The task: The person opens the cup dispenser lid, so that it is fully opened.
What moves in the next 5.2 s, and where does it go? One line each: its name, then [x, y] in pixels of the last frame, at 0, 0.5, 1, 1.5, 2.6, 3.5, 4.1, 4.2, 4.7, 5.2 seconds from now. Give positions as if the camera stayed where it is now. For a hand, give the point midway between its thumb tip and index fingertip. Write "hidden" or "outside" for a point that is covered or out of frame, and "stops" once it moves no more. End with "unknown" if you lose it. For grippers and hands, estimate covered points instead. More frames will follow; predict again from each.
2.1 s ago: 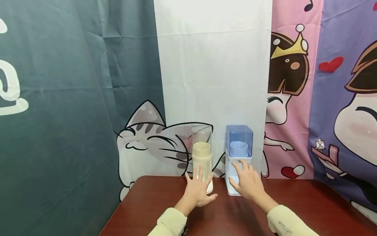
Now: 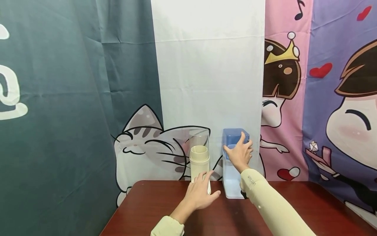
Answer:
translucent blue dispenser lid: [234, 142] [234, 143] [234, 146] [233, 150] [227, 159] [220, 169] stops
white cup dispenser stand: [233, 172] [233, 172] [232, 175] [231, 181] [227, 194] [220, 204] stops
left hand: [216, 181] [214, 182] [214, 184] [215, 185] [209, 183] [207, 182] [209, 185] stops
right hand: [234, 139] [234, 140] [235, 142] [235, 145] [234, 155] [234, 163] [233, 162] [233, 163] [230, 164] [229, 164]

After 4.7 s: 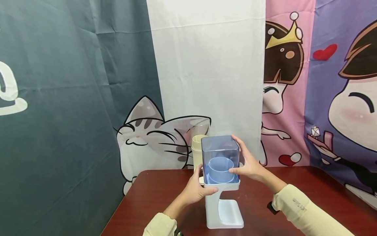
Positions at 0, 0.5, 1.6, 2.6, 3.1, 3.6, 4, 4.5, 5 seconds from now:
translucent blue dispenser lid: [221, 159] [221, 159] [221, 159] [221, 158] [223, 157] [222, 158] [222, 158] [223, 155] [228, 149]
right hand: [231, 153] [229, 153] [229, 153] [229, 151] [232, 146] [229, 148] [229, 149] [233, 145] [240, 140]

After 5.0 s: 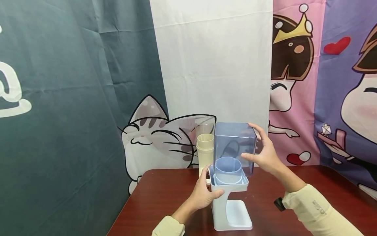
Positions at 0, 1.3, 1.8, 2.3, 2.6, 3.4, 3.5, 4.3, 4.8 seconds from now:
translucent blue dispenser lid: [234, 149] [252, 150] [254, 152] [255, 156] [257, 156] [260, 161] [260, 161] [262, 164] [261, 165]
white cup dispenser stand: [227, 194] [227, 190] [226, 189] [226, 187] [225, 186] [225, 183] [225, 182] [227, 179] [227, 177]
left hand: [217, 178] [216, 175] [215, 174] [216, 173] [216, 172] [216, 167] [216, 167] [216, 165] [217, 163]
right hand: [247, 140] [266, 140] [268, 142] [270, 145] [271, 146] [275, 149] [275, 149] [276, 153] [276, 154]

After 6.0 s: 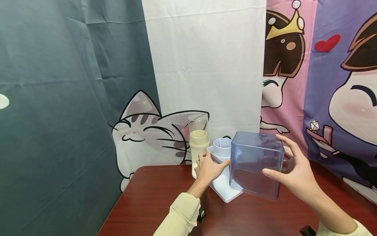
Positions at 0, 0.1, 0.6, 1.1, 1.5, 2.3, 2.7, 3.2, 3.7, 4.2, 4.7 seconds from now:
translucent blue dispenser lid: [256, 165] [257, 165] [256, 166] [257, 167] [256, 168] [255, 170] [253, 171] [250, 175] [247, 179] [244, 181] [241, 183]
white cup dispenser stand: [223, 170] [223, 170] [223, 169] [224, 167] [224, 165] [224, 163] [223, 161] [223, 159] [224, 157] stops
left hand: [218, 154] [218, 153] [218, 152] [218, 151] [218, 150] [219, 148] [219, 147] [219, 146] stops
right hand: [271, 153] [271, 154] [271, 155] [272, 157] [271, 157] [269, 160] [266, 163] [260, 165] [253, 169] [250, 171] [249, 172]

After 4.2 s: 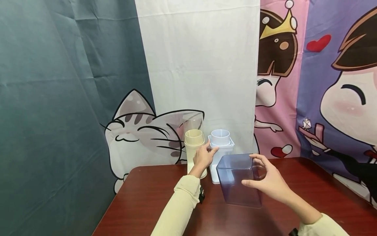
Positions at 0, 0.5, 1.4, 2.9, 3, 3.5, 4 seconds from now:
left hand: [214, 144] [214, 143] [214, 142] [209, 160] [207, 161] [205, 161] [199, 162]

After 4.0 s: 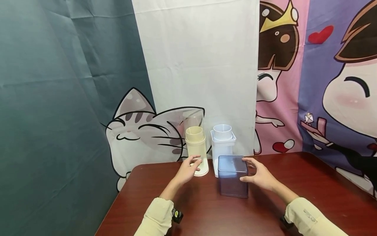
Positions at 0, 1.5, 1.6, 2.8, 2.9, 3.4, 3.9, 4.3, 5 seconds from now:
translucent blue dispenser lid: [233, 176] [225, 174] stops
left hand: [200, 159] [194, 160] [194, 161] [193, 161] stops
right hand: [241, 170] [232, 156] [230, 154] [208, 130] [208, 130] [202, 128] [199, 125] [198, 122] [191, 118]

